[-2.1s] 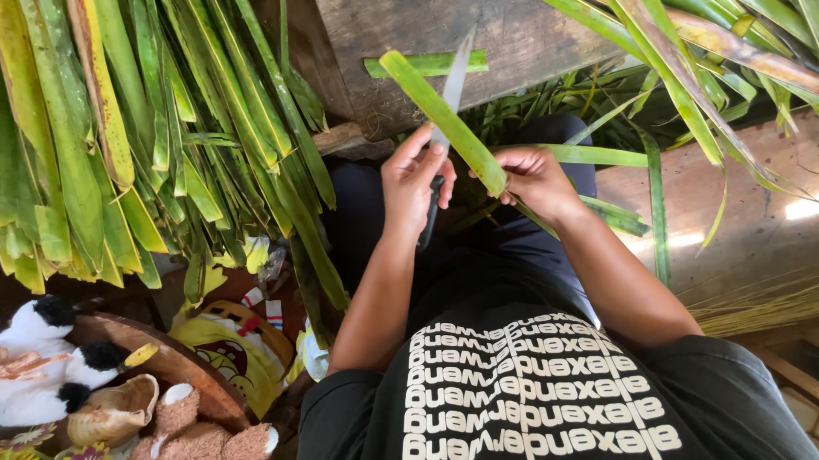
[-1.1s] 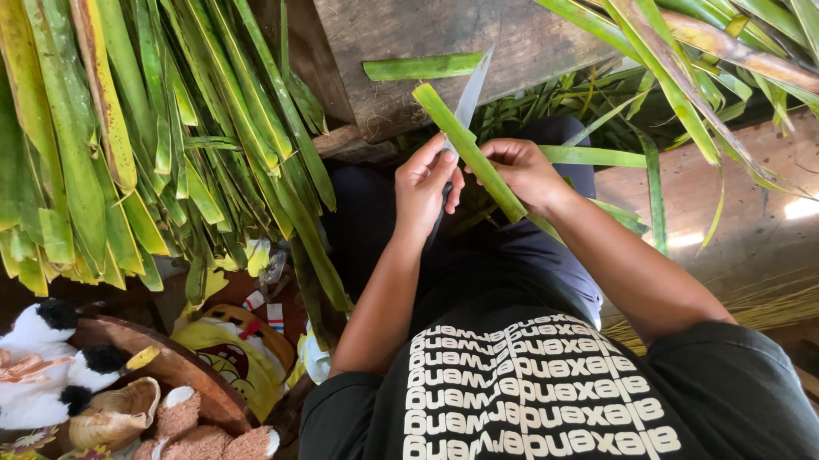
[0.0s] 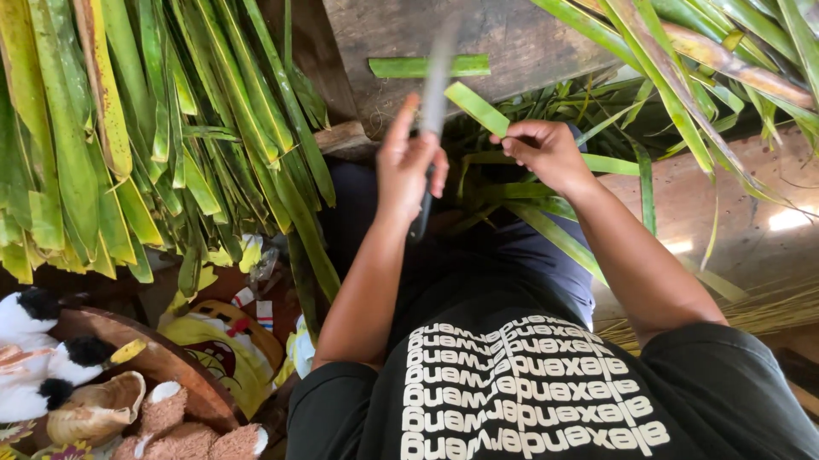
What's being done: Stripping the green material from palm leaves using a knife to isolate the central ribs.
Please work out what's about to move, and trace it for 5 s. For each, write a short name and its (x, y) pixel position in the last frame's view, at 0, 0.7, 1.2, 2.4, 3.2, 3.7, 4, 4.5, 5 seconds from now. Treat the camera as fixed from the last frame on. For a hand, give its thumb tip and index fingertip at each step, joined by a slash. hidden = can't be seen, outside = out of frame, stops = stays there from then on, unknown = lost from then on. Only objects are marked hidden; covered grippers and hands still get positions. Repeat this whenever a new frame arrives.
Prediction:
black-handled knife: (431, 128) (472, 151) (464, 143) (460, 142) (426, 130) (473, 163) (430, 124) (471, 153) (468, 142)
palm leaf with thin central rib: (499, 128) (484, 130) (485, 138) (502, 159) (527, 165) (526, 172) (527, 181) (521, 166) (515, 163)
left hand: (431, 134)/(412, 98) (474, 155)/(469, 118) (462, 145)/(459, 122) (459, 144)/(426, 96) (424, 136)/(415, 105) (477, 160)/(472, 122) (427, 132)/(420, 104) (467, 154)/(462, 120) (465, 152)/(457, 116)
right hand: (504, 145)/(500, 139) (489, 144)/(483, 137) (493, 142)/(484, 138) (497, 149)/(488, 150) (508, 154)/(499, 151) (492, 153)/(484, 152) (494, 160)/(487, 157) (496, 149)/(488, 143) (494, 151)/(486, 142)

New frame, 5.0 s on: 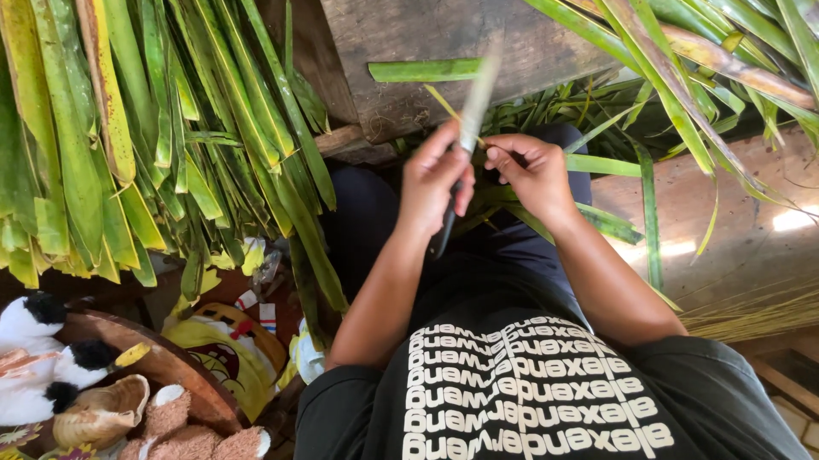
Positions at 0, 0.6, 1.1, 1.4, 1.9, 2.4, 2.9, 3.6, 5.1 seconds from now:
black-handled knife: (465, 143) (456, 152) (418, 129) (483, 165) (447, 139) (409, 127) (466, 149) (477, 155) (424, 138)
left hand: (462, 153)/(453, 116) (456, 152)/(450, 120) (418, 135)/(405, 105) (486, 168)/(481, 130) (446, 145)/(440, 114) (408, 132)/(397, 107) (463, 156)/(461, 125) (477, 161)/(475, 134) (423, 138)/(415, 122)
right hand: (491, 151)/(483, 143) (496, 155)/(487, 152) (499, 156)/(491, 152) (505, 150)/(497, 148) (499, 153)/(490, 150) stops

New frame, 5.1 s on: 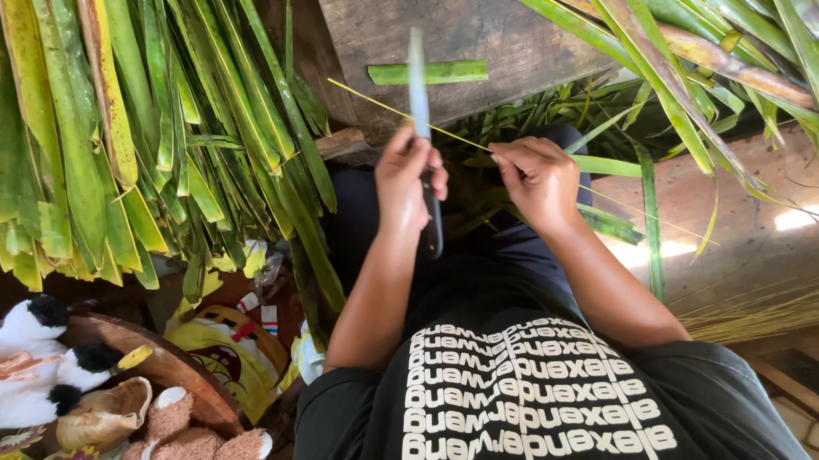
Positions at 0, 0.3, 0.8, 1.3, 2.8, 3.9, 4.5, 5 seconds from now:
black-handled knife: (424, 138) (454, 148) (463, 155) (461, 152) (455, 160) (403, 137) (462, 163) (444, 131)
palm leaf with thin central rib: (512, 157) (530, 163) (536, 175) (538, 173) (579, 173) (526, 120) (464, 37) (376, 56)
left hand: (422, 139)/(415, 122) (454, 155)/(443, 128) (463, 160)/(453, 128) (459, 155)/(452, 129) (455, 157)/(454, 130) (403, 144)/(403, 126) (447, 174)/(463, 150) (441, 141)/(440, 116)
right hand: (498, 156)/(492, 155) (490, 149)/(482, 147) (491, 150)/(484, 149) (495, 150)/(486, 148) (505, 148)/(496, 144) (515, 111)/(502, 120) (462, 116)/(461, 116) (463, 141)/(457, 138)

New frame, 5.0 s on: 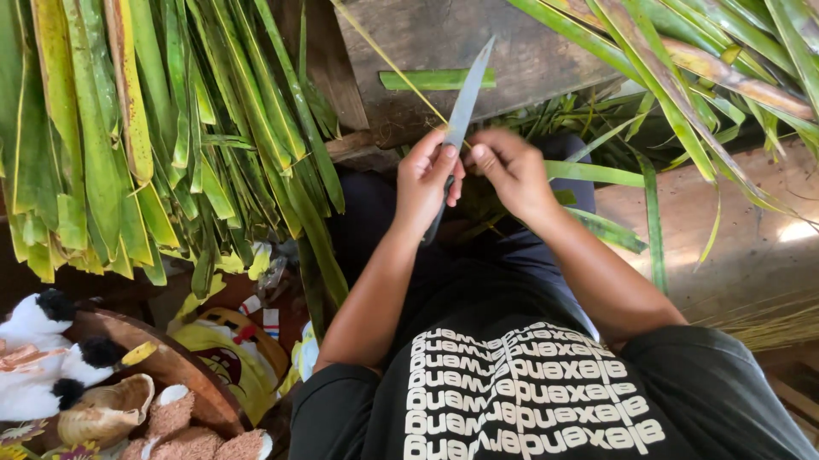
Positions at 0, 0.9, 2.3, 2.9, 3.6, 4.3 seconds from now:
black-handled knife: (454, 138) (483, 156) (418, 91) (426, 88) (453, 139) (445, 178)
palm leaf with thin central rib: (390, 64) (402, 69) (437, 35) hidden hidden hidden
left hand: (451, 148)/(451, 123) (480, 162)/(474, 130) (441, 103)/(408, 72) (445, 101)/(419, 76) (448, 159)/(449, 155) (418, 179)/(419, 205)
right hand: (474, 148)/(467, 146) (507, 163)/(500, 156) (450, 114)/(450, 104) (460, 110)/(455, 95) (468, 151)/(460, 150) (450, 157)/(464, 177)

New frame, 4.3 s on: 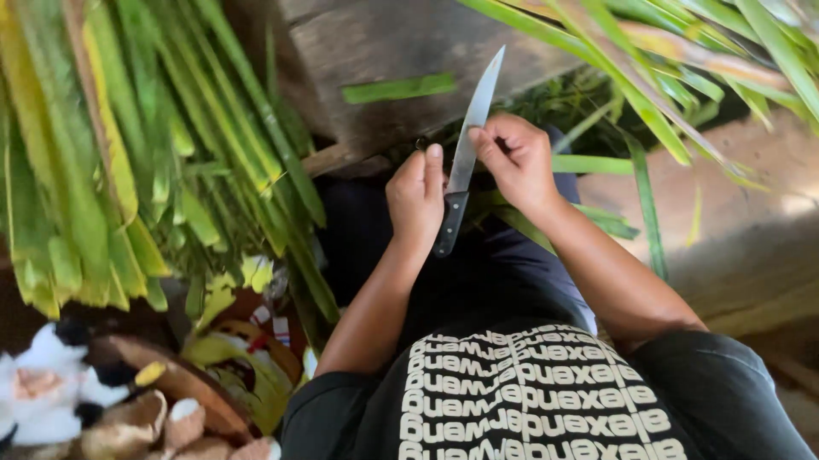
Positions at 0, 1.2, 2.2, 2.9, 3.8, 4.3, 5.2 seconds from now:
black-handled knife: (466, 153) (438, 131) (448, 148) (485, 177) (515, 170) (511, 186) (504, 185)
green palm leaf with brown speckles: hidden hidden (427, 154) (420, 154) (511, 75) (480, 97) (473, 109)
left hand: (440, 151)/(438, 179) (457, 157)/(438, 149) (455, 161)/(455, 167) (487, 196)/(484, 194) (513, 190)/(511, 191) (508, 196)/(497, 161) (490, 204)/(496, 172)
right hand: (472, 132)/(484, 153) (438, 124)/(445, 113) (512, 197)/(506, 190) (519, 229)/(491, 198) (535, 192)/(533, 171) (519, 173)/(517, 169) (511, 181)/(512, 181)

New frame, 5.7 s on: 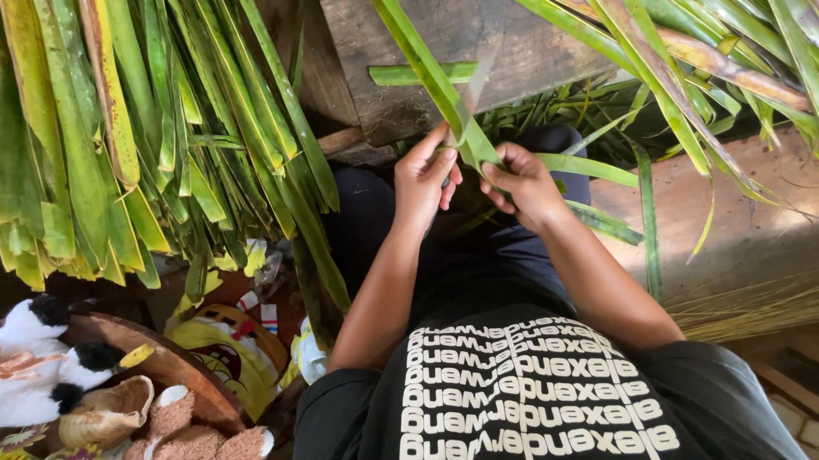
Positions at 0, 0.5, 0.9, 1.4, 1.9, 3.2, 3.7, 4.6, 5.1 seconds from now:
black-handled knife: (457, 132) (470, 141) (451, 130) (449, 132) (456, 135) (441, 123) (444, 147) (404, 138) (468, 150)
green palm leaf with brown speckles: (435, 83) (452, 105) (449, 115) (456, 130) (473, 142) (496, 155) (504, 142) (478, 153) (452, 127)
left hand: (450, 151)/(446, 121) (467, 163)/(459, 137) (452, 149)/(439, 124) (452, 144)/(438, 120) (459, 145)/(448, 122) (442, 139)/(427, 119) (445, 149)/(447, 141) (409, 148)/(408, 139) (466, 163)/(458, 138)
right hand: (486, 166)/(489, 166) (480, 167)/(471, 159) (493, 181)/(486, 176) (499, 182)/(491, 176) (495, 165)/(488, 162) (511, 160)/(508, 157) (509, 139)/(508, 137) (523, 179)/(525, 182) (501, 164)/(499, 164)

